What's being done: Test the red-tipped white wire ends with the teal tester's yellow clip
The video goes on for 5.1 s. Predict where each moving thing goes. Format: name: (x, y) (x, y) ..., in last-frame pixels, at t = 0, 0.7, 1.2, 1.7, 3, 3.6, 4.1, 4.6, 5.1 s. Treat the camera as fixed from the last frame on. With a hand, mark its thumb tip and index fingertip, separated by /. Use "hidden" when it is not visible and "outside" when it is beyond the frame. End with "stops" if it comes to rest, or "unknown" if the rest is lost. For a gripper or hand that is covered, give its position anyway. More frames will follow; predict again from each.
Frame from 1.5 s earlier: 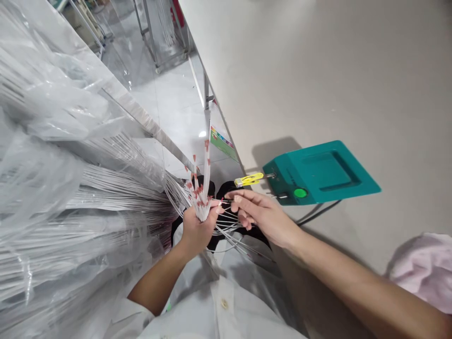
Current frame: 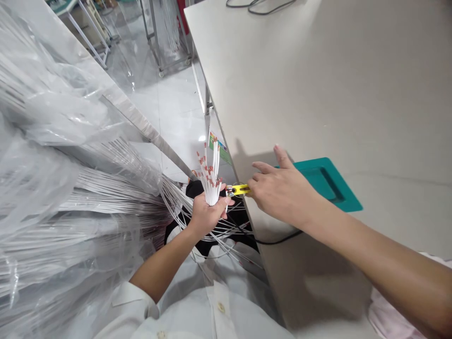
bundle of red-tipped white wires: (211, 193) (202, 196) (205, 211) (198, 211) (199, 210) (196, 211) (199, 212) (187, 207) (188, 205)
left hand: (230, 197)/(224, 185) (222, 200)/(218, 191) (218, 222)/(219, 225) (214, 218)/(215, 217) (216, 210)/(219, 210) (215, 213)/(220, 215) (215, 215)/(218, 221) (207, 213)/(211, 218) (208, 209)/(211, 214)
right hand: (254, 186)/(259, 199) (233, 202)/(234, 178) (224, 214)/(223, 218) (217, 233)/(213, 229) (228, 213)/(219, 212) (220, 208)/(220, 214) (220, 215)/(213, 215) (211, 211)/(209, 213) (211, 208)/(209, 209)

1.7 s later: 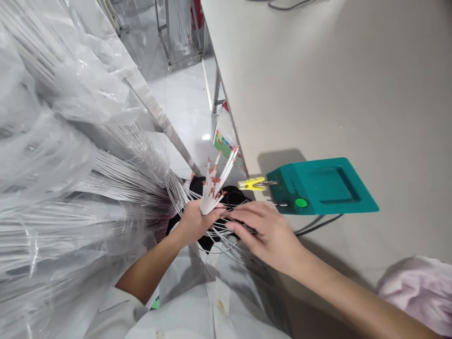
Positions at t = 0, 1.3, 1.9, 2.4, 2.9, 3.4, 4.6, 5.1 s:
bundle of red-tipped white wires: (209, 202) (211, 201) (207, 201) (211, 202) (200, 197) (200, 195) (205, 201) (204, 200)
left hand: (226, 210)/(226, 210) (228, 202)/(231, 202) (227, 204)/(232, 207) (227, 207)/(229, 213) (219, 203)/(223, 210) (221, 200)/(223, 206) (227, 205)/(229, 207) (224, 202)/(226, 204)
right hand: (229, 224)/(225, 220) (242, 205)/(233, 203) (234, 200)/(233, 206) (234, 206)/(226, 206) (225, 201)/(223, 204) (224, 199)/(222, 200) (230, 200)/(227, 203) (242, 204)/(231, 202)

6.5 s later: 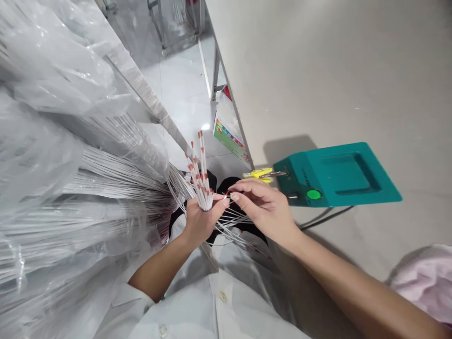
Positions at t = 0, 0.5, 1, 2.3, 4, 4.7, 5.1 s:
bundle of red-tipped white wires: (204, 198) (210, 198) (205, 197) (205, 200) (194, 203) (185, 209) (187, 214)
left hand: (228, 200)/(228, 203) (231, 200)/(232, 205) (226, 198)/(227, 200) (226, 201)/(229, 203) (219, 206)/(220, 205) (208, 213)/(211, 215) (211, 220)/(203, 221)
right hand: (234, 194)/(232, 193) (231, 196)/(230, 197) (235, 194)/(233, 196) (230, 198)/(225, 202) (225, 202)/(223, 204) (213, 208)/(209, 199) (205, 220)/(209, 223)

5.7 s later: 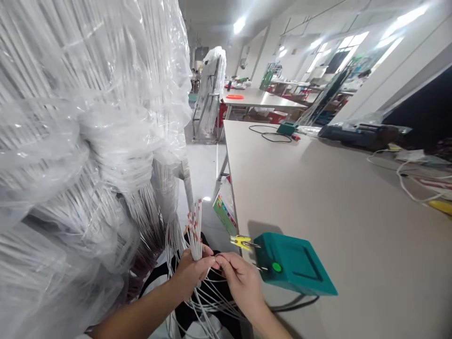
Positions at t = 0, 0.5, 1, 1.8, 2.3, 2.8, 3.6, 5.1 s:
bundle of red-tipped white wires: (196, 249) (199, 247) (209, 258) (200, 252) (206, 257) (208, 256) (217, 237) (214, 236)
left hand: (216, 257)/(211, 254) (220, 257)/(216, 252) (222, 266)/(222, 273) (217, 259)/(218, 264) (217, 260)/(218, 267) (221, 267)/(220, 274) (230, 246)/(231, 236) (229, 246)/(227, 241)
right hand: (218, 256)/(215, 265) (226, 258)/(218, 262) (224, 262)/(228, 276) (231, 253)/(223, 251) (225, 268)/(221, 271) (225, 264)/(221, 269) (251, 247)/(249, 235) (241, 249)/(242, 230)

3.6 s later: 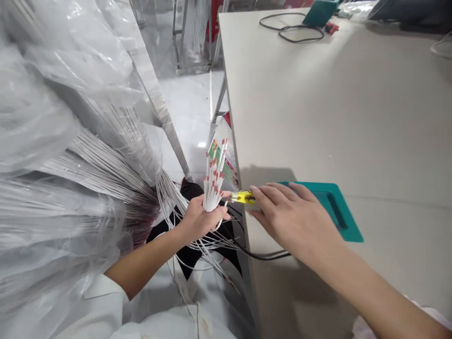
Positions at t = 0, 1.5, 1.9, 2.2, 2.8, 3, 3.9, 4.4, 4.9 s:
bundle of red-tipped white wires: (210, 199) (207, 198) (209, 208) (210, 216) (209, 216) (204, 211) (204, 211) (195, 211) (202, 216)
left hand: (227, 208)/(229, 193) (226, 208)/(223, 201) (223, 219)/(224, 222) (219, 228)/(218, 232) (221, 228)/(217, 232) (222, 226)/(218, 230) (217, 214)/(218, 216) (214, 215)/(215, 229) (217, 225)/(214, 240)
right hand: (255, 205)/(252, 189) (243, 211)/(244, 186) (232, 216)/(223, 209) (235, 222)/(226, 222) (217, 222)/(215, 224) (221, 218)/(221, 223) (223, 215)/(221, 214) (224, 217)/(220, 219) (223, 227)/(217, 229)

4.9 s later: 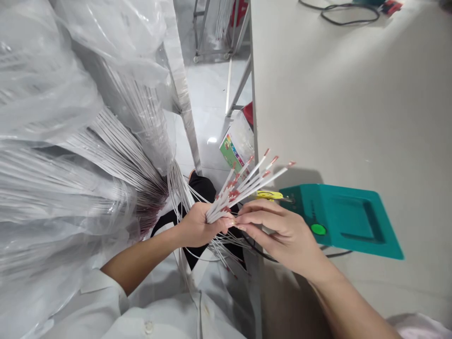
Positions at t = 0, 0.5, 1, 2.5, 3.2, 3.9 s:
bundle of red-tipped white wires: (218, 209) (207, 204) (215, 209) (205, 207) (211, 204) (231, 185)
left hand: (235, 220)/(229, 235) (231, 213)/(230, 225) (233, 214)/(231, 229) (231, 217)/(227, 222) (237, 212)/(231, 208) (255, 193)/(249, 181)
right hand: (241, 222)/(235, 224) (233, 214)/(229, 215) (239, 217)/(230, 213) (248, 213)/(235, 211) (265, 214)/(260, 212) (276, 197)/(282, 202)

